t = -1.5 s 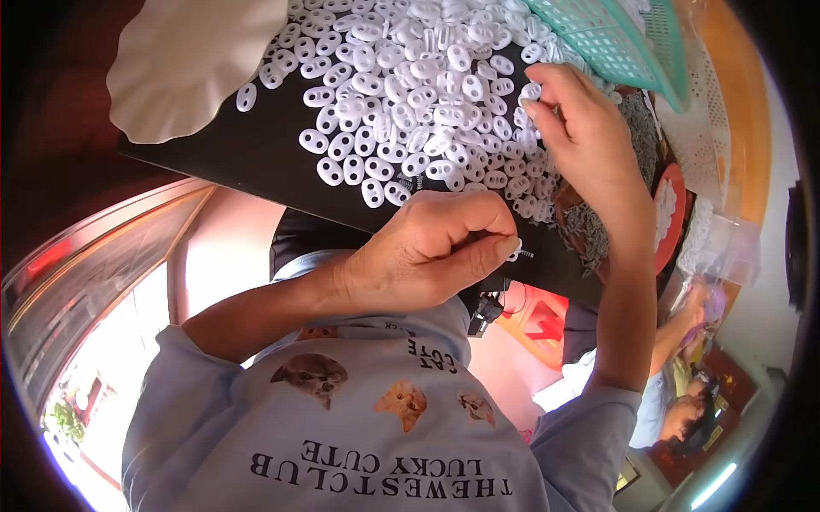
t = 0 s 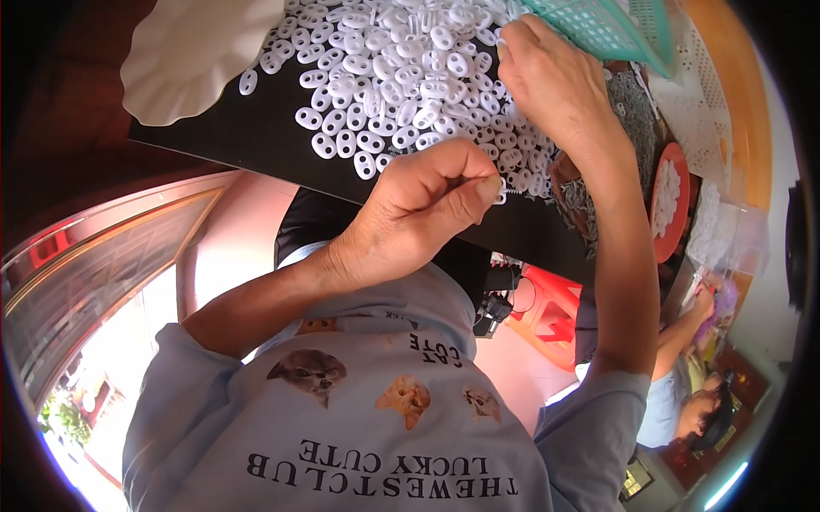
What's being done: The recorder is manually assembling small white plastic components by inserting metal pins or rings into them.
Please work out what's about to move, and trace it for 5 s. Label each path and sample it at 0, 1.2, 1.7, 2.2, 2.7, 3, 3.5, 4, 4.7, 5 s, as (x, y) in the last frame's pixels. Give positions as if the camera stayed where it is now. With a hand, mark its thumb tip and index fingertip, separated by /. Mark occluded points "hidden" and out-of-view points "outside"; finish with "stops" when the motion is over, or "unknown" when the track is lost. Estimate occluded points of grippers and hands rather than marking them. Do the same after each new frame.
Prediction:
white oval two-hole plastic shell: hidden (529, 195) (525, 195) (524, 195) (515, 192) (511, 194) (528, 192) (523, 199) (509, 193) (507, 191)
right hand: (516, 54)/(523, 48) (530, 191)/(533, 191) (528, 189)/(528, 189) (527, 184)/(525, 190) (516, 181)/(514, 186) (507, 179)/(507, 184) (535, 179)/(528, 185) (527, 189)/(526, 194) (512, 185)/(517, 190) (508, 182)/(516, 187)

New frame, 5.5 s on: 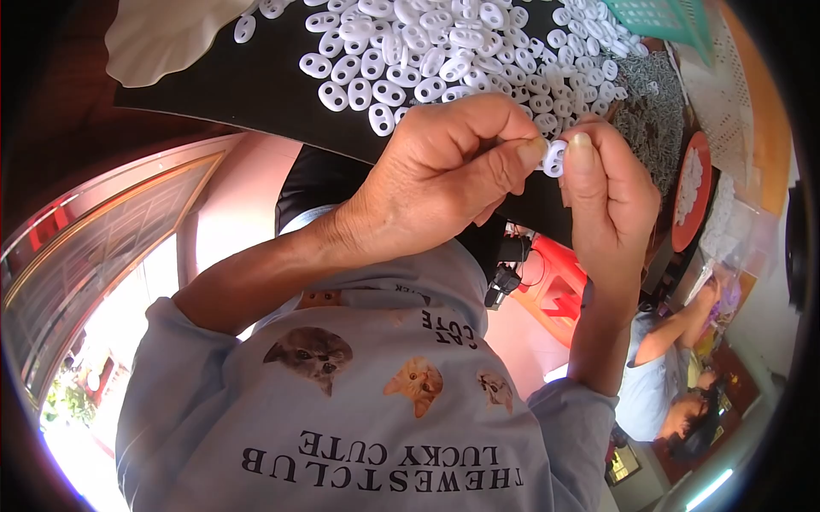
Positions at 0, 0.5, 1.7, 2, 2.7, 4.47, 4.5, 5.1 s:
white oval two-hole plastic shell: (555, 157) (548, 154) (551, 167) (551, 182) (548, 173) (545, 186) stops
left hand: (533, 150)/(535, 167) (527, 149)/(533, 164) (542, 149)/(539, 172) (540, 164)/(538, 184) (534, 156)/(538, 177) (538, 170)/(523, 199) (537, 170)/(522, 200) (532, 171)/(516, 207)
right hand: (559, 139)/(563, 152) (552, 125)/(567, 154) (521, 183)/(556, 183) (531, 194)/(546, 199) (530, 191)/(543, 202) (493, 192)/(542, 170) (492, 194)/(543, 174) (490, 200)/(546, 193)

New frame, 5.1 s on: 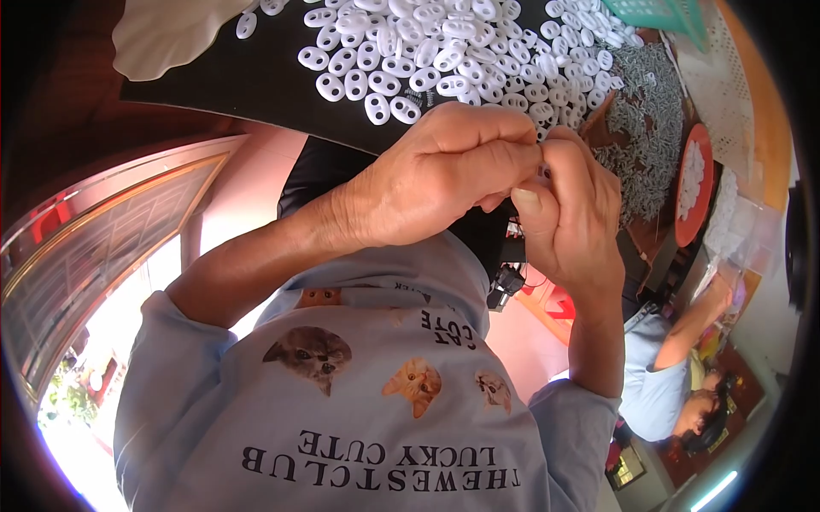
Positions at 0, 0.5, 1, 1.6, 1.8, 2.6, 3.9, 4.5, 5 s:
white oval two-hole plastic shell: (545, 172) (537, 177) (536, 175) (533, 191) (530, 193) hidden hidden hidden hidden
white plastic insert: hidden hidden hidden hidden hidden hidden (553, 3) (559, 56) (529, 199)
left hand: (527, 153)/(512, 190) (515, 154)/(511, 188) (521, 155)/(531, 179) (531, 169)/(500, 198) (529, 173)/(510, 198) (526, 171)/(496, 203) (537, 210)/(496, 207) (532, 222)/(522, 212) (512, 210)/(507, 187)
right hand: (486, 184)/(543, 178) (476, 181)/(533, 177) (485, 178)/(526, 171) (477, 214)/(539, 188) (483, 219)/(538, 192) (711, 211)/(703, 209) (559, 43)/(558, 30) (579, 68)/(582, 63) (552, 196)/(559, 197)

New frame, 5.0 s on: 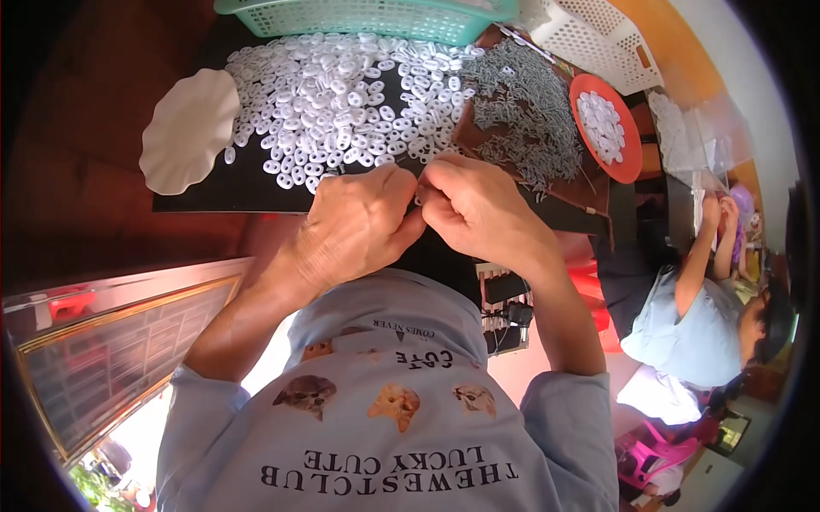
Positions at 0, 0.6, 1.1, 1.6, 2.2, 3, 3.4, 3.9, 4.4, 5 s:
white plastic insert: (418, 201) (438, 201) (454, 202) (456, 204) (455, 198) (429, 135) (417, 149) (400, 163) (391, 169) (382, 167)
small metal spring: hidden hidden hidden hidden hidden (444, 141) (437, 145) (410, 159) (403, 167) (397, 163)
left hand: (412, 214)/(400, 200) (435, 231)/(434, 226) (449, 203)/(448, 213) (448, 208)/(444, 213) (446, 207)/(445, 209) (412, 133)/(430, 141) (409, 154)/(421, 159) (399, 166)/(407, 173) (391, 170)/(400, 181) (380, 170)/(389, 180)
right hand: (435, 192)/(440, 190) (446, 214)/(466, 214) (517, 129)/(516, 121) (539, 136)/(531, 124) (525, 102)/(529, 100) (459, 132)/(454, 125) (438, 135)/(452, 134) (412, 151)/(429, 149) (409, 157)/(414, 158) (398, 138)/(409, 149)

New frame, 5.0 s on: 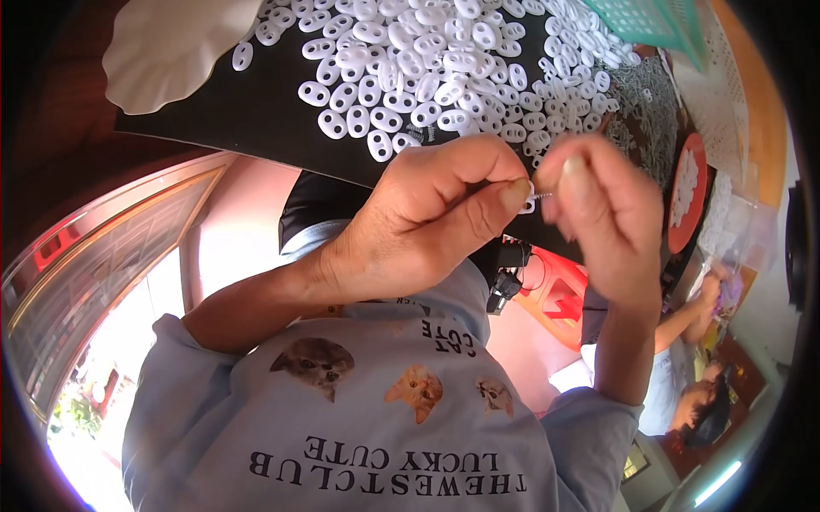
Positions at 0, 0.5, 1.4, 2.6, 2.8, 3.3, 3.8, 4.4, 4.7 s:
white plastic insert: (528, 200) (515, 194) (517, 193) (518, 187) (524, 190) hidden hidden hidden hidden
small metal spring: (543, 196) (529, 190) (528, 185) hidden hidden hidden hidden hidden hidden
white oval two-hole plastic shell: hidden hidden (549, 173) (531, 179) (538, 181) (536, 198) (525, 213) (525, 223) (519, 228)
left hand: (518, 195)/(517, 207) (503, 192)/(504, 202) (505, 189)/(509, 194) (505, 175)/(506, 191) (504, 172)/(518, 183) (523, 177)/(522, 191) (516, 194)/(518, 207) (506, 211)/(502, 225) (497, 217)/(497, 228)
right hand: (557, 156)/(555, 169) (561, 83)/(538, 60) (557, 158)/(552, 164) (533, 164)/(537, 165) (510, 192)/(535, 158) (517, 201)/(538, 164) (489, 212)/(542, 203) (488, 223)/(534, 211) (484, 227)/(523, 216)

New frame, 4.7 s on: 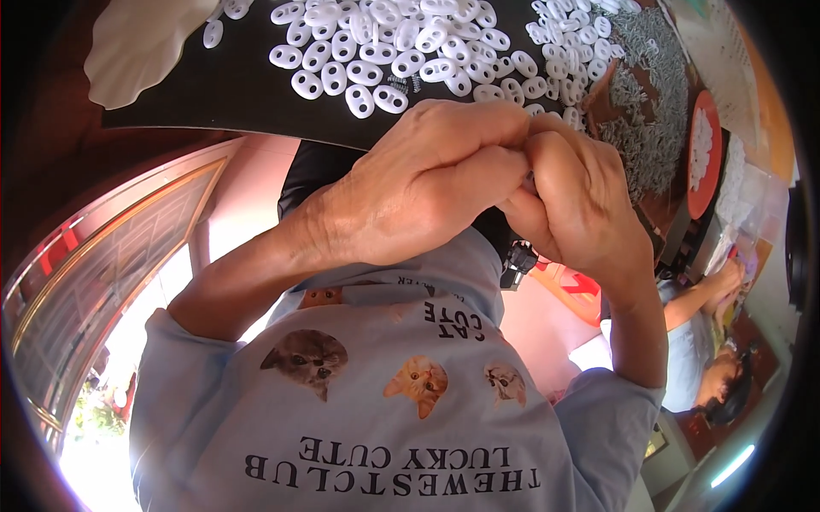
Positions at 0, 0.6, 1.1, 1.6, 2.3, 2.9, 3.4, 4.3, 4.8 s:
white oval two-hole plastic shell: (529, 179) (527, 167) (525, 157) (716, 164) hidden hidden hidden hidden hidden
white plastic insert: hidden hidden hidden hidden hidden hidden hidden (536, 19) (555, 139)
left hand: (502, 166)/(503, 181) (497, 143)/(518, 168) (511, 136)/(498, 163) (514, 177)/(477, 190) (504, 218)/(472, 220) (506, 215)/(466, 219) (508, 206)/(469, 212) (518, 187)/(481, 197) (554, 157)/(541, 154)
right hand: (490, 183)/(533, 166) (486, 163)/(504, 127) (484, 208)/(535, 138) (716, 173)/(710, 175) (511, 49)/outside (555, 22)/(550, 10) (545, 14)/(545, 13) (564, 39)/(571, 36) (575, 165)/(589, 148)

